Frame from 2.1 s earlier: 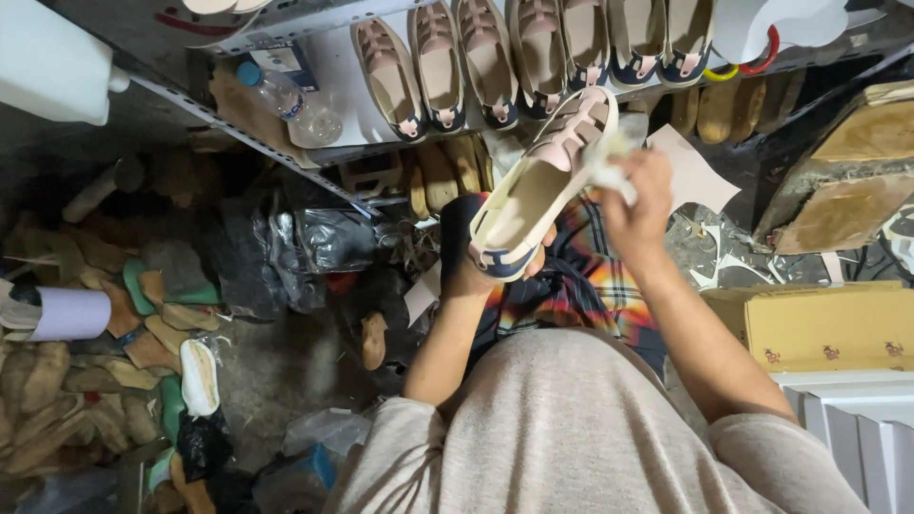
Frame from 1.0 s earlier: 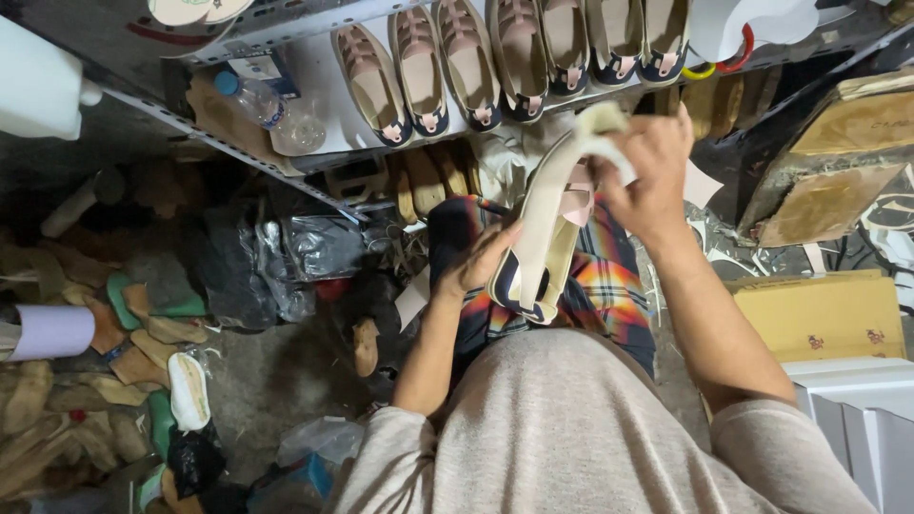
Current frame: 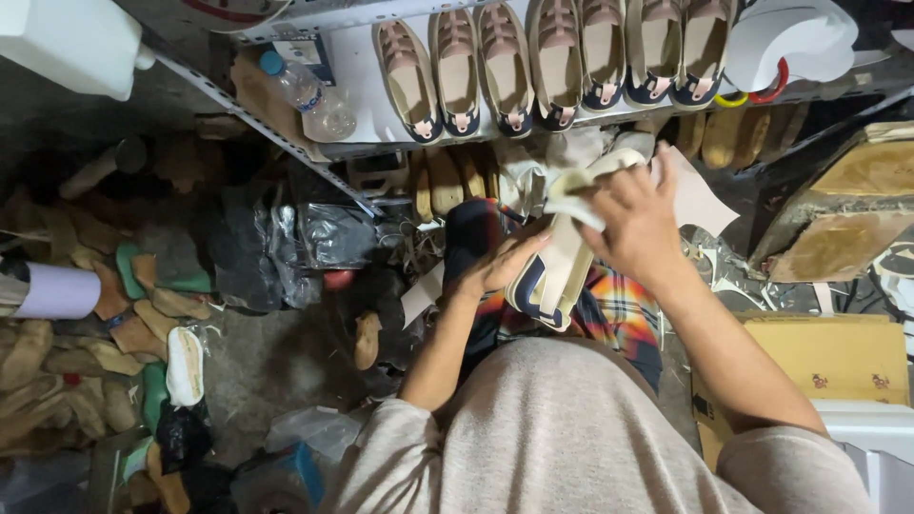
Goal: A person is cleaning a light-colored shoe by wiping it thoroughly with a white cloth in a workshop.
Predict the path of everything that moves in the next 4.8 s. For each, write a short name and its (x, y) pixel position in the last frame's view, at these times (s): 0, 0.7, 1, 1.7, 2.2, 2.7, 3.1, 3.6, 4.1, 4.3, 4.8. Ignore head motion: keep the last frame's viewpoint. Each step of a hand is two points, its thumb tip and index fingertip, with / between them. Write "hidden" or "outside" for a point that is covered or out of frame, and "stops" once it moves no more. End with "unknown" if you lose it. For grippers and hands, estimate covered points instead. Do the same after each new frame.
cream shoe with pink straps and navy heel: (566, 246) (565, 242) (566, 238) (560, 236) (570, 235) (562, 215) (543, 196) (529, 196) (526, 185) (517, 188) (534, 189)
white cloth: (574, 196) (564, 194) (583, 172) (547, 200) (605, 137) (654, 132) (615, 153) (594, 159) (571, 167) (558, 187) (605, 147)
left hand: (544, 241)/(559, 228) (538, 228)/(556, 215) (542, 238)/(556, 233) (541, 217)/(556, 207) (538, 235)/(557, 224) (508, 207)/(514, 211) (495, 212)/(544, 229) (485, 240)/(536, 236) (474, 225)/(541, 219) (474, 230)/(539, 223) (500, 228)/(555, 221)
right hand: (571, 214)/(577, 198) (570, 212)/(577, 199) (582, 196)/(596, 180) (553, 225)/(567, 207) (609, 163)/(619, 149) (648, 150)/(649, 154) (607, 173)/(608, 176) (587, 181)/(587, 175) (571, 189)/(573, 173) (556, 205)/(553, 187) (606, 179)/(605, 168)

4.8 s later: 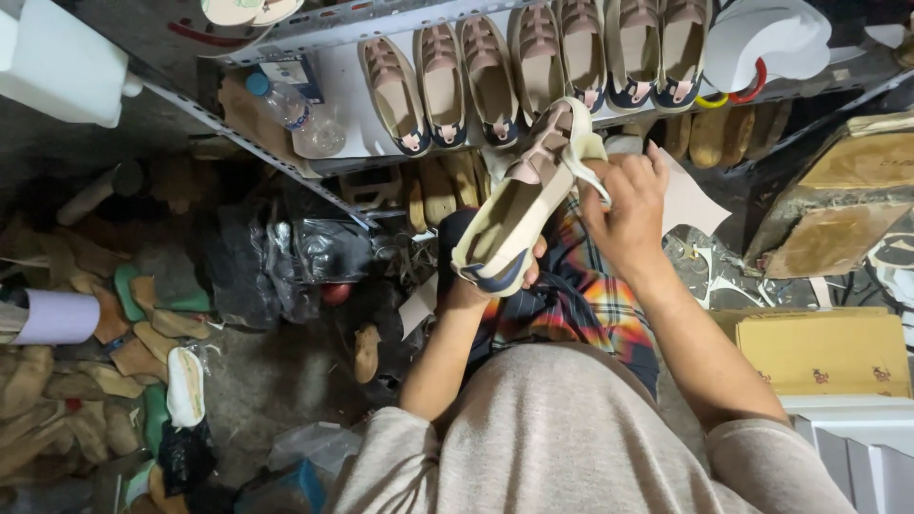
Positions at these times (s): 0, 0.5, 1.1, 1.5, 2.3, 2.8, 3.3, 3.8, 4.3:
cream shoe with pink straps and navy heel: (520, 198) (527, 199) (524, 205) (521, 203) (545, 219) (560, 226) (553, 233) (558, 230) (560, 225)
white cloth: (587, 154) (603, 141) (600, 155) (594, 164) (633, 147) (617, 128) (564, 186) (577, 170) (611, 135)
left hand: (488, 238)/(543, 228) (503, 230)/(547, 224) (512, 231)/(543, 227) (514, 226)/(538, 223) (520, 221)/(532, 224) (542, 232)/(550, 219) (532, 238)/(537, 206) (536, 229)/(546, 200) (538, 223)/(542, 206)
right hand: (589, 186)/(588, 175) (599, 165)/(599, 158) (590, 172)/(593, 161) (590, 186)/(589, 175) (615, 160)/(614, 158) (619, 149)/(622, 140) (562, 210)/(575, 189) (579, 197)/(596, 171) (613, 159)/(620, 150)

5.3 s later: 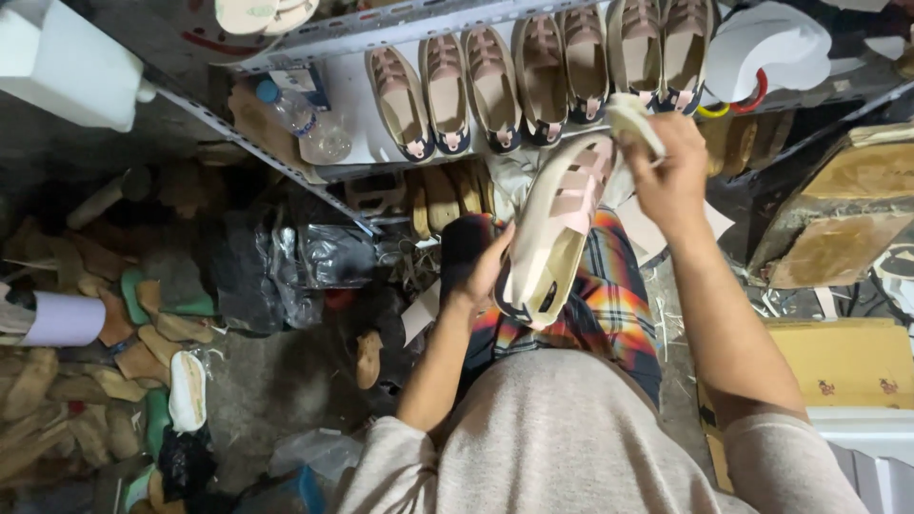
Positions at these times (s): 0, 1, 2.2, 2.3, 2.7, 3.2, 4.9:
cream shoe with pink straps and navy heel: (556, 228) (528, 198) (520, 210) (523, 213) (517, 204) (516, 205) (531, 213)
white cloth: (634, 126) (542, 215) (570, 176) (587, 152) (564, 196) (560, 189) (611, 138)
left hand: (519, 216)/(547, 223) (512, 228)/(546, 198) (499, 233)/(542, 208) (501, 230)/(543, 207) (499, 226)/(545, 206) (498, 227)/(545, 208) (491, 226)/(546, 219)
right hand: (629, 141)/(628, 135) (552, 235)/(546, 212) (576, 191)/(568, 183) (591, 173)/(573, 158) (573, 220)/(553, 205) (569, 232)/(555, 180) (613, 161)/(607, 120)

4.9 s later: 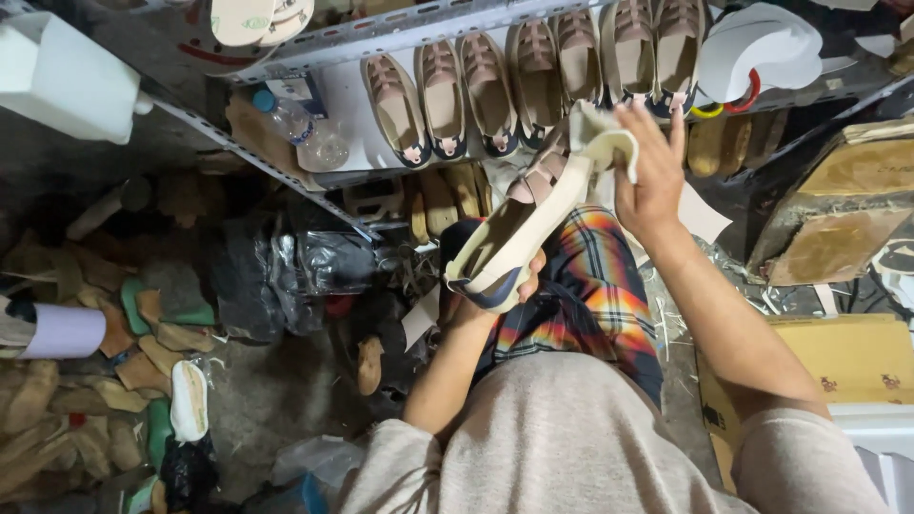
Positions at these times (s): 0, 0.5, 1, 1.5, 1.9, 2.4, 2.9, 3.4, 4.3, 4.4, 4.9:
cream shoe with pink straps and navy heel: (528, 217) (520, 209) (526, 217) (525, 211) (513, 203) (522, 202) (522, 202) (530, 192) (496, 198) stops
white cloth: (606, 141) (647, 130) (590, 138) (594, 147) (625, 150) (575, 159) (552, 212) (566, 206) (581, 204) (595, 188) (599, 181)
left hand: (488, 230)/(543, 223) (485, 227)/(540, 223) (480, 228)/(537, 226) (483, 217)/(541, 218) (471, 222)/(529, 226) (478, 224)/(536, 222) (488, 215)/(536, 214) (497, 202)/(536, 201) (515, 214)/(511, 195) (512, 215)/(507, 197) (497, 210)/(503, 196)
right hand: (608, 165)/(602, 124) (659, 152)/(645, 136) (596, 187)/(587, 142) (606, 175)/(603, 137) (636, 180)/(623, 179) (574, 214)/(567, 168) (563, 229)/(554, 193) (583, 235)/(570, 224) (586, 231)/(584, 201) (587, 225)/(588, 197) (604, 214)/(595, 193)

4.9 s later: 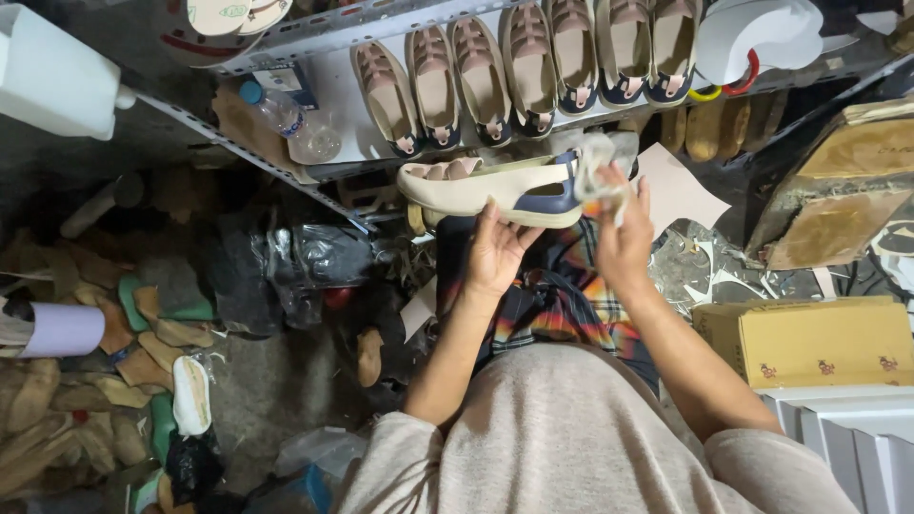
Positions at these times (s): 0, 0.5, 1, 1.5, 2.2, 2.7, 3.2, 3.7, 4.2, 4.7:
white cloth: (600, 171) (569, 191) (568, 174) (634, 149) (585, 170) (604, 166) (616, 170) (609, 173) (606, 178) (603, 161)
left hand: (496, 202)/(502, 188) (508, 196)/(509, 185) (517, 197)/(499, 180) (511, 190)/(500, 171) (537, 196)/(514, 178) (523, 194)/(503, 174) (520, 193)/(509, 172) (527, 198)/(518, 177) (518, 197)/(517, 178) (511, 201)/(518, 186)
right hand: (604, 204)/(595, 183) (567, 215)/(567, 183) (567, 212)/(565, 179) (635, 175)/(622, 178) (573, 203)/(572, 168) (604, 195)/(605, 166) (616, 189)/(601, 182) (609, 189)/(602, 168) (614, 198)/(605, 177) (609, 180)/(595, 159)

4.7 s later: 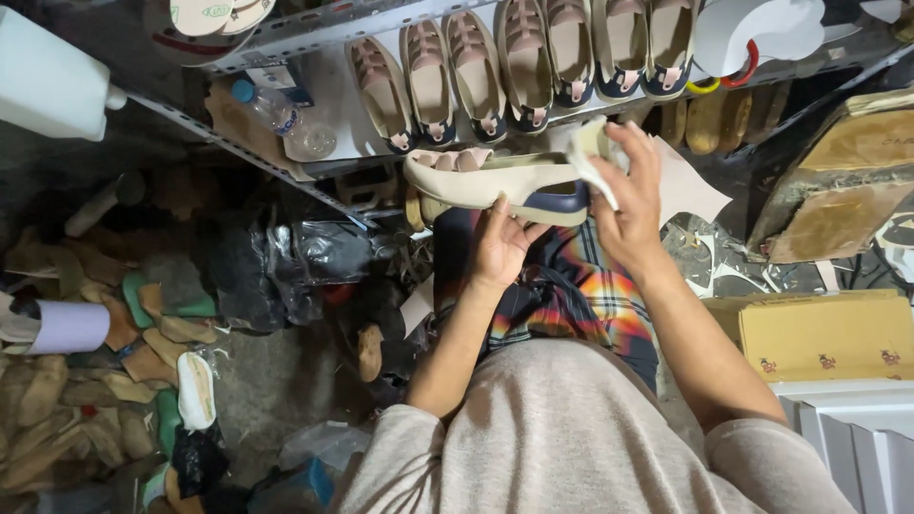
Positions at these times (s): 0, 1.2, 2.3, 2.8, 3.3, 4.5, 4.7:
cream shoe with pink straps and navy heel: (498, 184) (498, 179) (514, 180) (526, 177) (521, 193) (548, 225) (560, 229)
white cloth: (593, 157) (561, 195) (580, 201) (600, 168) (587, 192) (626, 133) (650, 147)
left hand: (502, 199)/(510, 183) (491, 188)/(513, 172) (480, 185)/(514, 173) (479, 191)/(544, 201) (494, 198)/(542, 209) (540, 229)/(542, 237) (542, 234)/(538, 242)
right hand: (599, 176)/(584, 155) (568, 222)/(554, 197) (576, 213)/(570, 198) (598, 188)/(592, 191) (592, 210)/(590, 177) (632, 162)/(626, 135) (657, 171)/(642, 167)

